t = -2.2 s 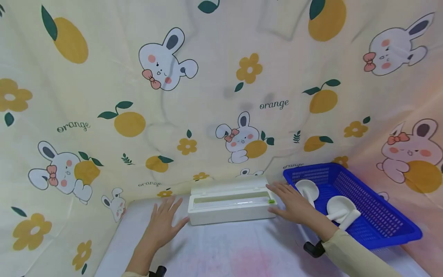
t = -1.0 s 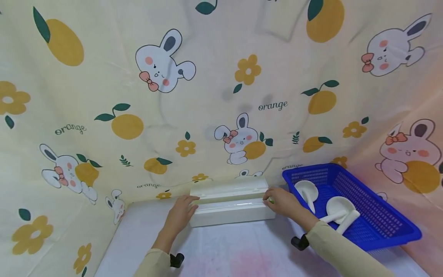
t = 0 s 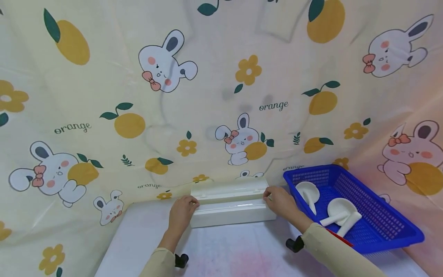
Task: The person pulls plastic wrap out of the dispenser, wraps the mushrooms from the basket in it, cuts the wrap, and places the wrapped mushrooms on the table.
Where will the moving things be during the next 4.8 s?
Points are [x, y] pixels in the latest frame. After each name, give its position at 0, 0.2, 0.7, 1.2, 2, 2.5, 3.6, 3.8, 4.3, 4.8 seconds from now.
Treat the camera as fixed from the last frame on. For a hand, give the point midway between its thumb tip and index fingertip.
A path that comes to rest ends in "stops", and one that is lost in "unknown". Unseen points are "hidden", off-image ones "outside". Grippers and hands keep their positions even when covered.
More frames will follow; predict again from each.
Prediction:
clear plastic wrap sheet: [232, 202] [232, 202] [232, 199] [231, 196] [232, 191] [231, 189] [231, 180] [231, 178] [230, 177] [231, 183]
left hand: [202, 204] [202, 203] [201, 199] [199, 195] [199, 186] [197, 180] [194, 167] [193, 164] [192, 162] [191, 170]
right hand: [268, 198] [268, 197] [269, 192] [270, 188] [273, 178] [274, 173] [276, 158] [276, 156] [276, 152] [280, 162]

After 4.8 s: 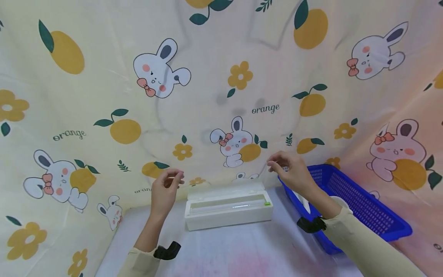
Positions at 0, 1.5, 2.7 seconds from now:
clear plastic wrap sheet: [226, 184] [232, 236] [223, 233]
left hand: [186, 173] [198, 255] [190, 248]
right hand: [272, 163] [280, 248] [260, 245]

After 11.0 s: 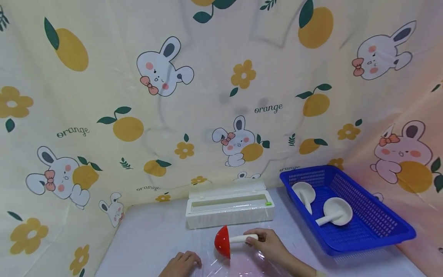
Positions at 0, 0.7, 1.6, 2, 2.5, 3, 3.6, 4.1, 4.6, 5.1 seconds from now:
clear plastic wrap sheet: [237, 250] hidden [237, 248] [236, 246] [238, 242] [239, 239] [240, 238] [240, 238] [239, 233] [236, 231]
right hand: [249, 237] [249, 245] [249, 243] [248, 243] [250, 241] [260, 231] [276, 261] [270, 236] [258, 228] [252, 235]

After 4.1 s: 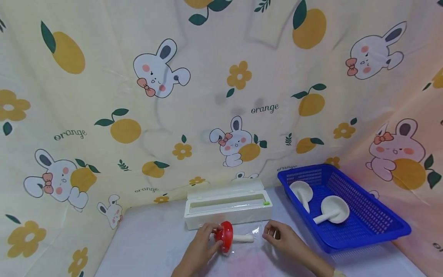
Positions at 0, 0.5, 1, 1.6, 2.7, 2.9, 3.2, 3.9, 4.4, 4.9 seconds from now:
clear plastic wrap sheet: [238, 237] [237, 232] [235, 231] [234, 229] [234, 215] [233, 213] [232, 210] [230, 196] [231, 190] [230, 186]
red-capped toy mushroom: [232, 238] [232, 238] [231, 236] [232, 234] [229, 221] [228, 217] [226, 211] [223, 191] [223, 183] [222, 176]
left hand: [227, 237] [228, 237] [227, 235] [226, 232] [226, 222] [225, 218] [224, 210] [220, 193] [219, 183] [218, 176]
right hand: [268, 235] [256, 227] [250, 234] [248, 238] [249, 218] [247, 214] [245, 212] [245, 191] [246, 183] [245, 175]

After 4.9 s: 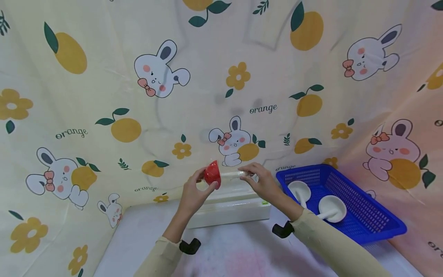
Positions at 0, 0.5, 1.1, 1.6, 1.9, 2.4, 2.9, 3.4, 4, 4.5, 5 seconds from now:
clear plastic wrap sheet: [228, 185] [228, 182] [228, 180] [228, 185] [227, 190] [228, 208] [230, 227] [231, 232] [231, 232] [230, 228] [229, 223]
red-capped toy mushroom: [221, 175] [220, 169] [219, 165] [219, 175] [217, 183] [219, 208] [223, 235] [227, 245] [227, 241] [225, 235] [224, 228]
left hand: [217, 176] [216, 170] [215, 166] [213, 175] [212, 184] [215, 206] [220, 232] [224, 243] [222, 237] [220, 233] [217, 224]
right hand: [244, 175] [243, 169] [244, 164] [244, 176] [244, 185] [247, 213] [250, 240] [251, 253] [246, 246] [243, 241] [244, 231]

